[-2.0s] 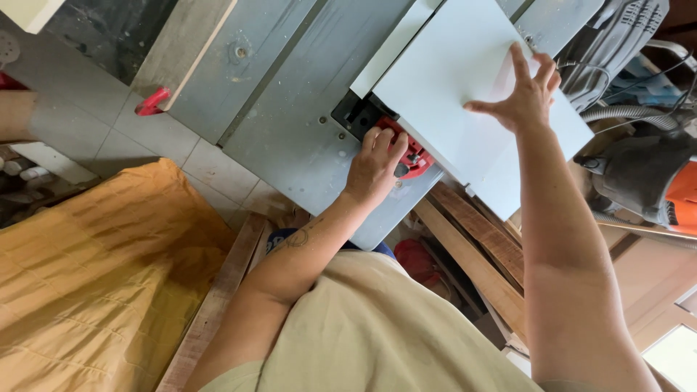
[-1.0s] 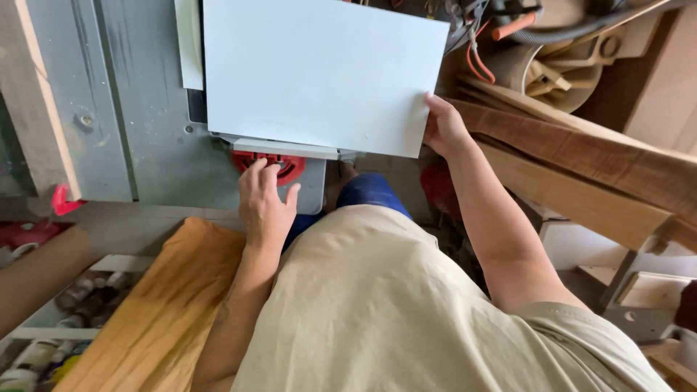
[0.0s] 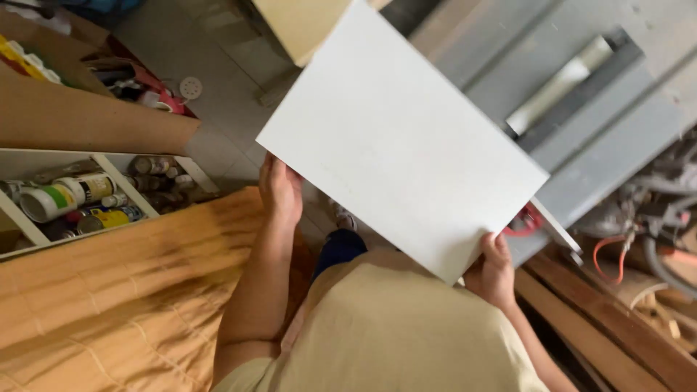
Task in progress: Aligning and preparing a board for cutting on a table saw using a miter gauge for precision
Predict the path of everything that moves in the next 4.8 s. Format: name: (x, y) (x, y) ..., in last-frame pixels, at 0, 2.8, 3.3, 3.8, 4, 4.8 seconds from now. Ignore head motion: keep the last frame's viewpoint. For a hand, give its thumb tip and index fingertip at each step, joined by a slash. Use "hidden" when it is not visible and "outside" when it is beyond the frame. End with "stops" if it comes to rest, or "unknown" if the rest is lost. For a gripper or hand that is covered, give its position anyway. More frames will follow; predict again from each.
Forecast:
white rectangular board: (401, 147) outside stops
white rectangular board: hidden hidden hidden hidden outside (555, 217)
red miter gauge with metal fence: (527, 219) (527, 219) (516, 209) (506, 199) (494, 205) (454, 240)
right hand: (493, 231)/(489, 222) outside unknown

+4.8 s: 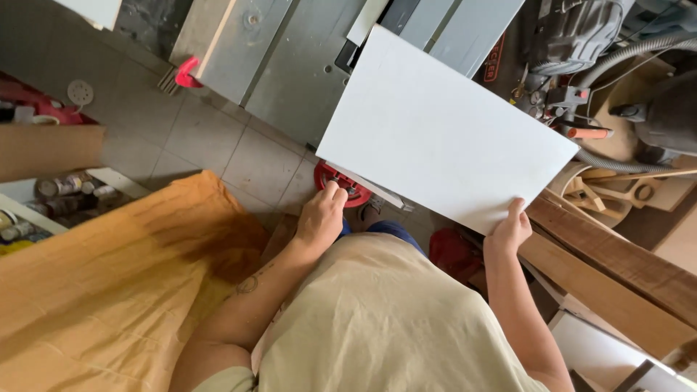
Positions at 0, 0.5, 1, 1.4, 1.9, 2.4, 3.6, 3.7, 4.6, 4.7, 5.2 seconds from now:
white rectangular board: (441, 133) (430, 128) (424, 125) (407, 126) (398, 133) (391, 138) (388, 133) (388, 132) (391, 126) (392, 124) (394, 117)
red miter gauge with metal fence: (343, 183) (346, 183) (345, 186) (343, 191) (324, 189) (324, 189) (336, 188) (335, 187) (339, 182) (339, 180) (343, 172)
left hand: (336, 205)/(339, 206) (339, 202)/(340, 207) (345, 208)/(340, 207) (355, 214)/(335, 197) (366, 219)/(378, 178) (365, 214)/(372, 175) (324, 199)/(322, 184) (323, 198)/(322, 184) (326, 192)/(327, 179) (325, 190)/(328, 178) (328, 182)/(330, 172)
right hand: (522, 200)/(510, 206) (508, 190)/(497, 196) (493, 201)/(485, 211) (477, 200)/(470, 212) (472, 204)/(467, 219) (386, 151)/(409, 96) (371, 156)/(395, 86) (373, 156)/(395, 86) (375, 147)/(399, 78) (376, 147)/(399, 77) (379, 139)/(403, 70)

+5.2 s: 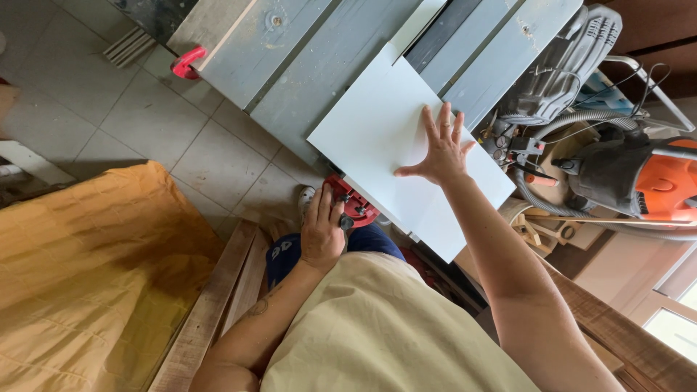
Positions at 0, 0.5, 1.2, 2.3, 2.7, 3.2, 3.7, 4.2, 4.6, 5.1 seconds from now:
white rectangular board: (409, 152) (413, 147) (419, 137) (436, 116) (447, 101) (457, 90) (469, 80) (483, 75) (496, 66) (465, 127)
red miter gauge with metal fence: (353, 201) (356, 196) (364, 187) (382, 165) (394, 151) (403, 141) (412, 131) (422, 122) (432, 108) (389, 160)
left hand: (338, 211)/(341, 200) (343, 204)/(345, 194) (349, 197)/(352, 186) (368, 174)/(371, 163) (380, 162)/(383, 149) (389, 152)/(392, 140) (399, 143)/(401, 131) (407, 133)/(411, 120) (412, 129)/(421, 113) (374, 175)/(378, 164)
right hand: (391, 172)/(424, 108) (394, 166)/(428, 102) (402, 158)/(436, 92) (418, 133)/(456, 68) (428, 119)/(469, 55) (437, 107)/(479, 42) (445, 97)/(487, 32) (455, 87)/(499, 20) (470, 80)/(512, 9) (437, 138)/(474, 73)

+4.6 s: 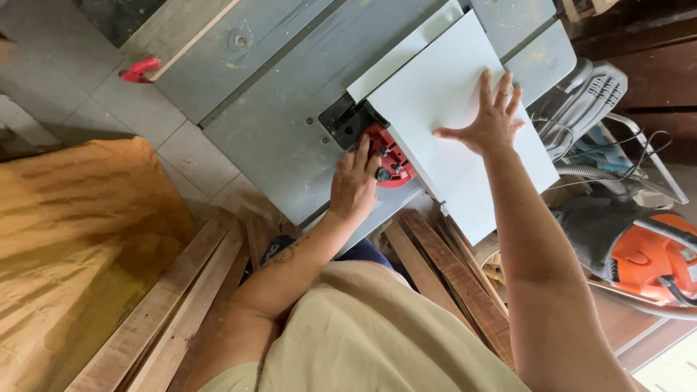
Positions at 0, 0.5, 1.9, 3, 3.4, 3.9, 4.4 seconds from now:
white rectangular board: (462, 126) (419, 183) (397, 188) (392, 186) stops
red miter gauge with metal fence: (390, 157) (338, 203) (319, 220) stops
left hand: (366, 175)/(375, 162) (319, 215)/(324, 205) (302, 230)/(304, 223) stops
right hand: (433, 136)/(487, 71) (390, 188)/(438, 130) (403, 184)/(440, 150) (377, 190)/(427, 140) (378, 186)/(427, 138) (379, 181)/(429, 134) (381, 180)/(430, 135)

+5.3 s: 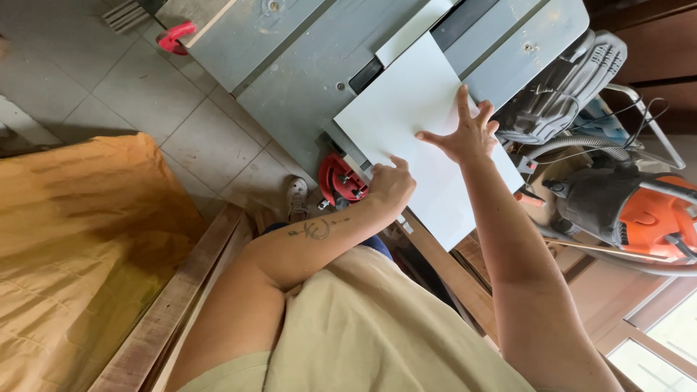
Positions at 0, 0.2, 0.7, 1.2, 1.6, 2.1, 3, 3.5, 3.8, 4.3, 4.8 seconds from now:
white rectangular board: (428, 140) (427, 141) (429, 139) (431, 139) (435, 136) (444, 128) (458, 115) (466, 109) (471, 105) (478, 100) (487, 93)
left hand: (394, 191)/(393, 182) (392, 180)/(393, 173) (389, 169)/(392, 162) (391, 165)/(395, 159) (395, 163)/(399, 157) (404, 156)/(408, 151) (416, 142)/(422, 137) (417, 144)/(430, 131) (422, 140)/(435, 126) (430, 136)/(441, 124) (444, 120)/(448, 115)
right hand: (416, 136)/(463, 89) (416, 136)/(463, 87) (415, 136)/(464, 87) (417, 134)/(466, 84) (422, 131)/(471, 80) (431, 123)/(481, 74) (444, 110)/(495, 61) (456, 104)/(505, 53) (462, 99)/(510, 48) (468, 93)/(518, 41) (472, 85)/(524, 33)

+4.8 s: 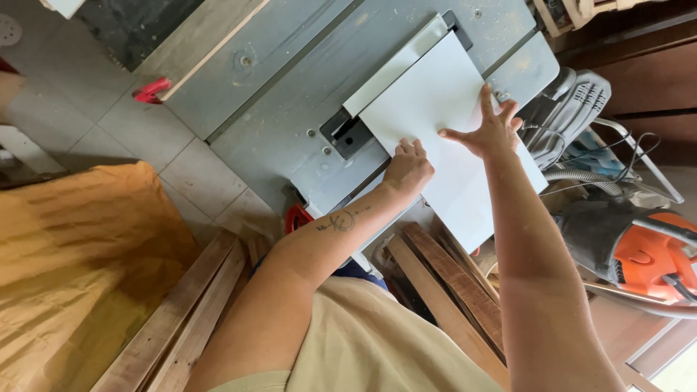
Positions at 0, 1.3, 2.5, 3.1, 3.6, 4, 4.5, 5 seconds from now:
white rectangular board: hidden hidden outside outside outside outside (260, 169) outside
white rectangular board: (453, 139) (537, 172) outside outside outside outside stops
red miter gauge with metal fence: (301, 219) (301, 219) (301, 219) (301, 219) (301, 219) (301, 219) (304, 226) (307, 233)
left hand: (412, 164)/(417, 158) (410, 277)/(401, 255) outside outside outside outside (1, 100)/(49, 81) (256, 272)/(293, 245)
right hand: (436, 133)/(487, 85) (639, 243)/(633, 211) (35, 28)/(86, 42) outside (98, 88)/(125, 85) (226, 206)/(227, 199) (344, 298)/(349, 286) outside

